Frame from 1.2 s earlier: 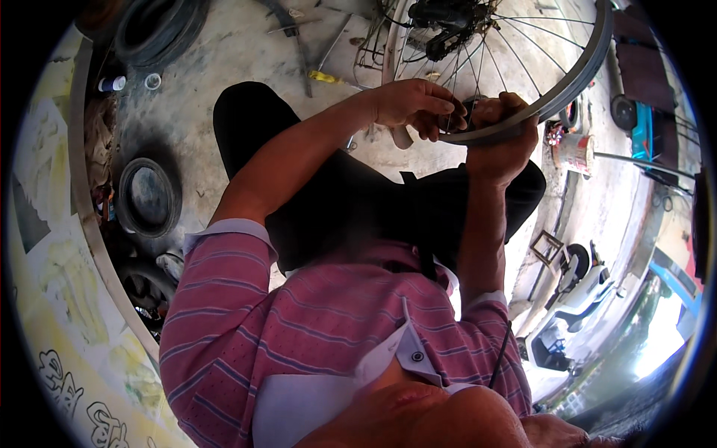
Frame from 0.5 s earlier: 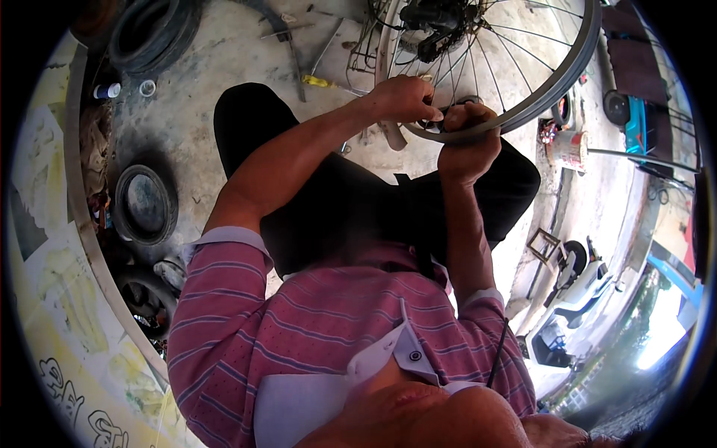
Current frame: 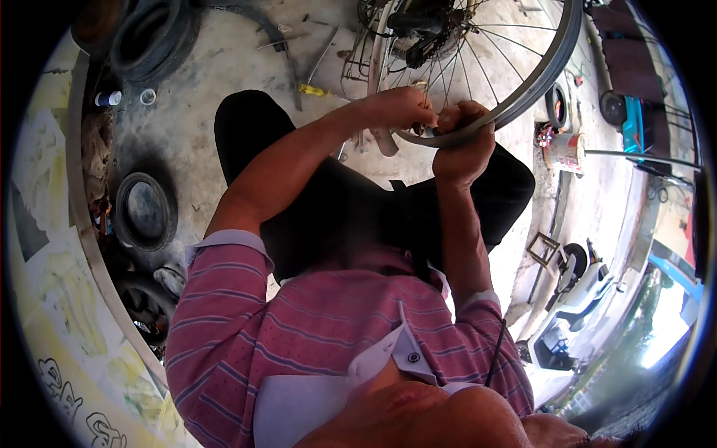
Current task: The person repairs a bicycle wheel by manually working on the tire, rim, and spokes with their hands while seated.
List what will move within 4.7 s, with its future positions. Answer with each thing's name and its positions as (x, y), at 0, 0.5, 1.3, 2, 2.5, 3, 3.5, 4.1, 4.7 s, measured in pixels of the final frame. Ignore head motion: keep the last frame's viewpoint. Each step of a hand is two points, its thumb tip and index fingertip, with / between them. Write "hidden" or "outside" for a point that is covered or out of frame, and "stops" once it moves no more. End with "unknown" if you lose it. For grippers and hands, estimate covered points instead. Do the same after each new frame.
silver spoked bicycle wheel: (473, 41) (472, 43) (472, 43) (474, 45) (471, 46) (461, 25) (456, 20) (455, 20) (449, 18)
small metal spoke wrench: (423, 125) (427, 125) (409, 119) (415, 119) (420, 119) (407, 118) hidden hidden hidden
left hand: (428, 121)/(422, 119) (438, 123)/(424, 127) (408, 126)/(401, 121) (405, 124)/(422, 116) (411, 125)/(428, 121) (416, 101)/(419, 116) (403, 99)/(406, 104) (396, 97)/(396, 108) (410, 96)/(405, 94)
right hand: (491, 121)/(461, 103) (498, 119)/(466, 101) (449, 141)/(450, 121) (419, 143)/(431, 133) (422, 144)/(432, 133) (416, 142)/(428, 136) (413, 138)/(424, 133) (412, 137)/(422, 135) (406, 136)/(417, 137)

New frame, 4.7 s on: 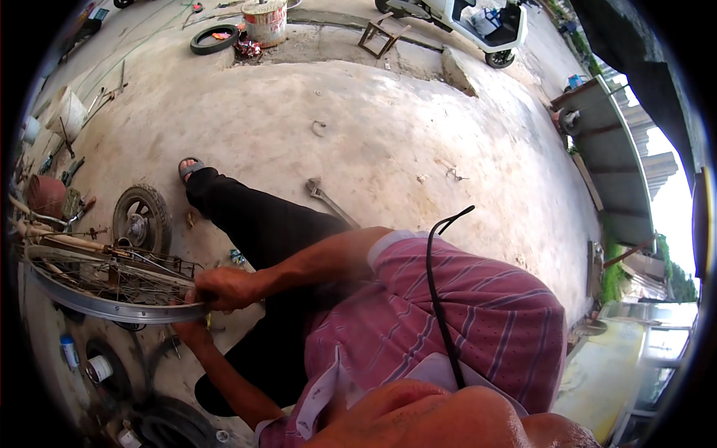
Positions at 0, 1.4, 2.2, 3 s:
silver spoked bicycle wheel: (114, 286) (108, 264) (110, 260) (110, 272)
right hand: (209, 307)/(209, 296) (212, 293)/(207, 281) stops

